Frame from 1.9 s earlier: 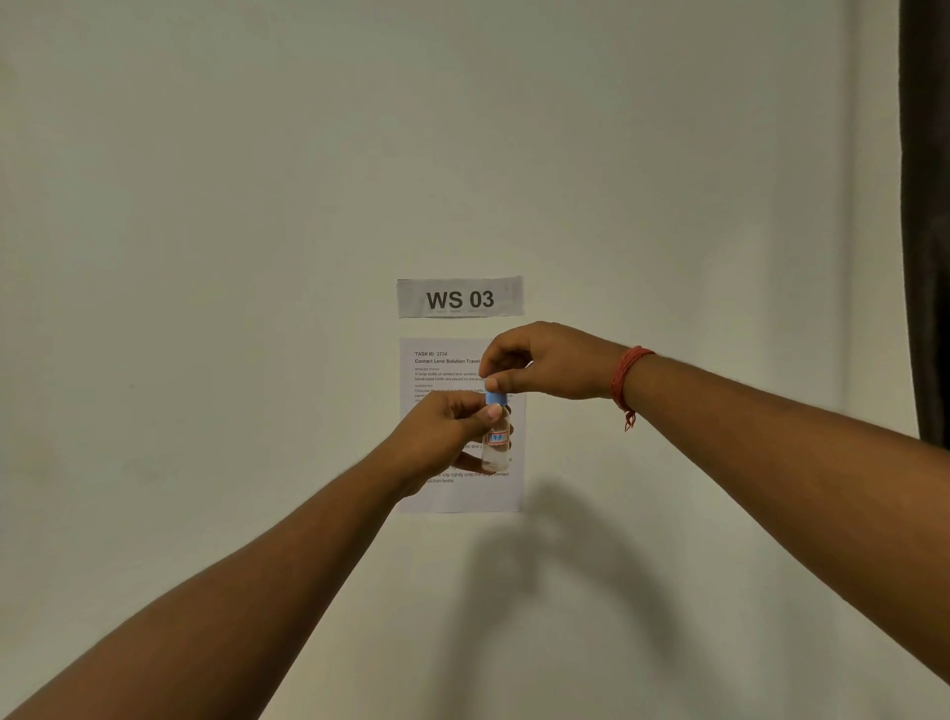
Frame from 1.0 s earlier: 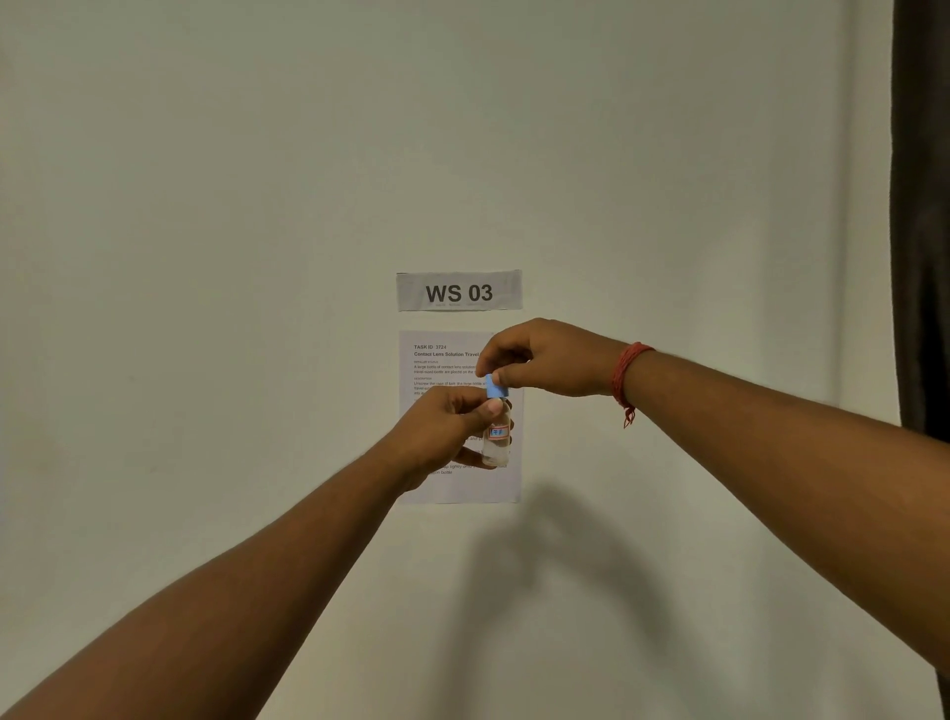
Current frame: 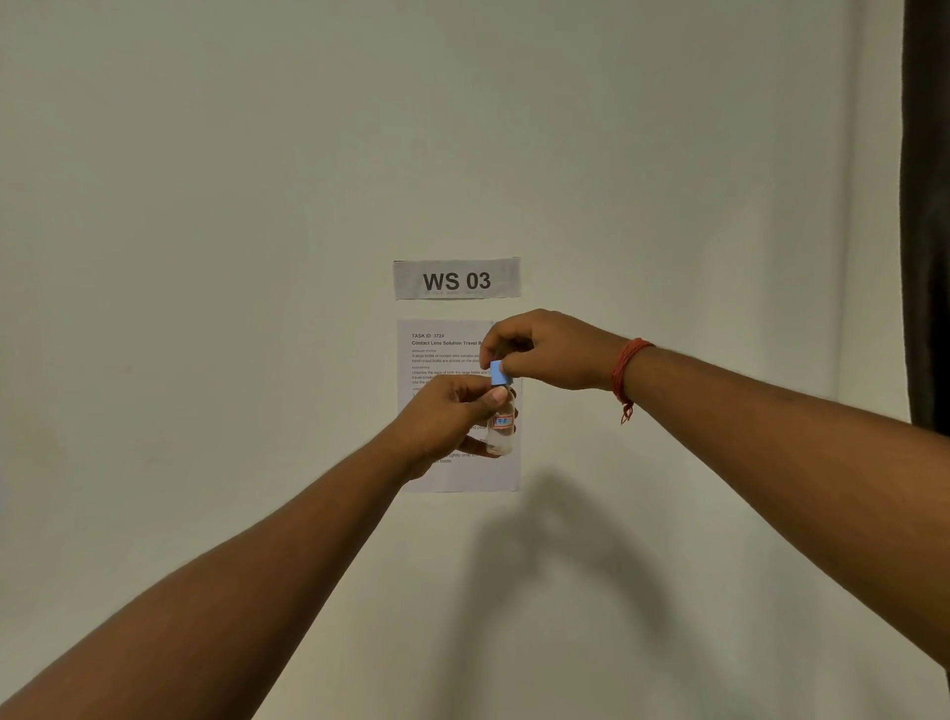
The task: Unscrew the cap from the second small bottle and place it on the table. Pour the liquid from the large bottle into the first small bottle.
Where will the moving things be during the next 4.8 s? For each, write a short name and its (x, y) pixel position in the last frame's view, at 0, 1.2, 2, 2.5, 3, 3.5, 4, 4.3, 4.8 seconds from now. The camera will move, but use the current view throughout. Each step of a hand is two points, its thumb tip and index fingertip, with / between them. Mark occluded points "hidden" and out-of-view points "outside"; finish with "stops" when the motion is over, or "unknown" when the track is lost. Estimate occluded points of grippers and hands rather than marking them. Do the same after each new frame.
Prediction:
small clear bottle: (502, 423) (508, 456) outside outside outside outside outside stops
small blue cap: (500, 373) (526, 401) outside outside outside outside outside outside outside
left hand: (503, 387)/(514, 399) (508, 431)/(518, 437) outside outside outside outside outside outside outside
right hand: (503, 368)/(485, 369) (524, 398)/(516, 394) outside outside outside outside outside outside outside

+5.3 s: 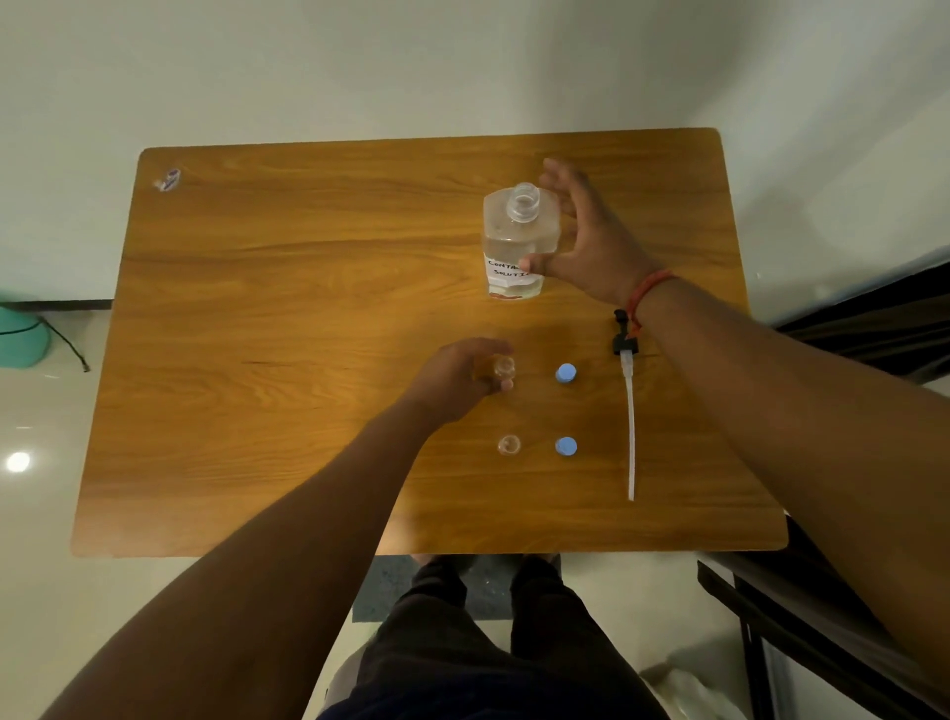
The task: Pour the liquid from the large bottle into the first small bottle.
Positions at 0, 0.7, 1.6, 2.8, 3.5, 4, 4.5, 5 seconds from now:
small clear bottle: (505, 370) (504, 361) (493, 148) hidden hidden hidden hidden hidden
large clear contact lens solution bottle: (520, 245) (519, 242) (680, 56) hidden hidden hidden hidden hidden
left hand: (500, 387)/(508, 349) (506, 369)/(508, 343) (497, 108)/(515, 105) unknown
right hand: (518, 267)/(550, 165) (516, 266)/(524, 186) (691, 12)/outside unknown

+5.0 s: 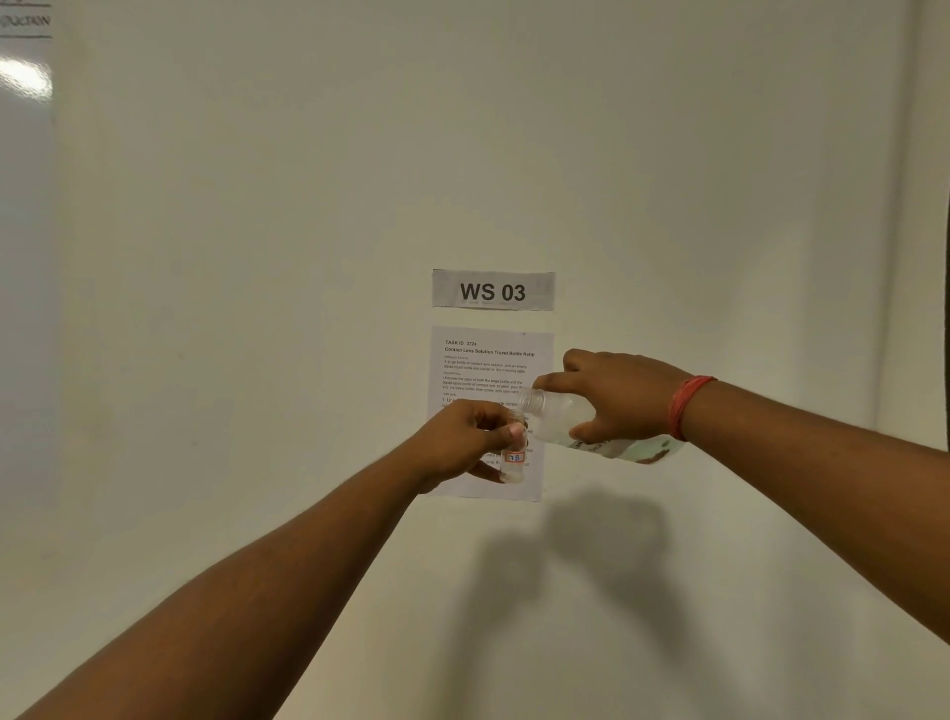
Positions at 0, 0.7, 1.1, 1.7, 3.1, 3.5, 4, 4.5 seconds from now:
small clear bottle: (514, 451) (512, 451) (512, 451) (512, 453) (511, 464) stops
large clear contact lens solution bottle: (601, 425) (597, 416) (594, 412) stops
left hand: (520, 428)/(524, 435) (518, 429)/(522, 436) (518, 429)/(521, 436) (518, 429)/(522, 438) (516, 441)/(520, 448) (518, 443)/(522, 449) stops
right hand: (563, 427)/(529, 371) (564, 420)/(524, 370) (563, 418)/(521, 371) (565, 417)/(521, 369) (566, 425)/(518, 381) (567, 428)/(518, 384) (571, 431)/(519, 390) (569, 431)/(516, 393)

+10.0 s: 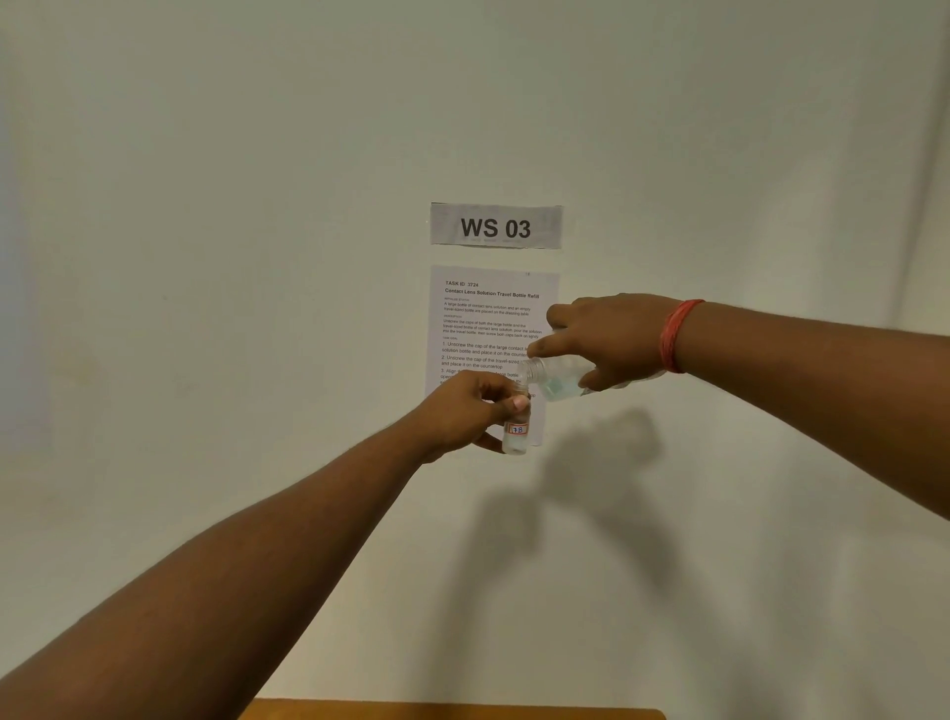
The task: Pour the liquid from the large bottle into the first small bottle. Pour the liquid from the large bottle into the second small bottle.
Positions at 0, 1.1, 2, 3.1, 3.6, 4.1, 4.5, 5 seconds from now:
small clear bottle: (517, 425) (510, 425) (513, 431) (511, 612) outside outside outside outside
large clear contact lens solution bottle: (594, 362) (586, 363) (590, 378) (555, 587) outside outside outside outside
left hand: (522, 399)/(525, 408) (515, 401)/(518, 410) (516, 408)/(519, 414) (513, 602)/(514, 590) outside outside outside outside
right hand: (575, 381)/(519, 342) (567, 381)/(512, 343) (569, 392)/(518, 348) (551, 586)/(546, 526) outside/(511, 707) outside outside outside

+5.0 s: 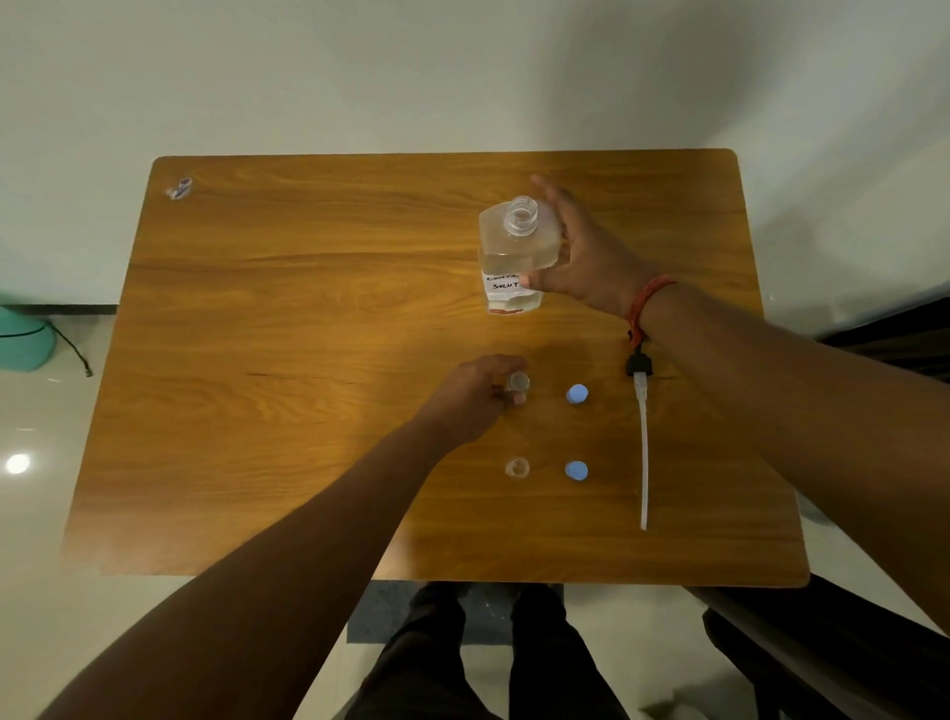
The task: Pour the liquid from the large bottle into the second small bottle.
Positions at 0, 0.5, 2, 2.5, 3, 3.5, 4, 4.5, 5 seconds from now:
small clear bottle: (517, 468) (517, 468) (518, 355) hidden hidden hidden hidden hidden hidden
large clear contact lens solution bottle: (517, 258) (517, 259) (589, 118) hidden hidden hidden hidden hidden hidden
left hand: (514, 396)/(523, 362) (489, 420)/(487, 376) (517, 355)/(527, 332) unknown
right hand: (520, 287)/(536, 183) (525, 291)/(560, 197) (583, 109)/outside unknown

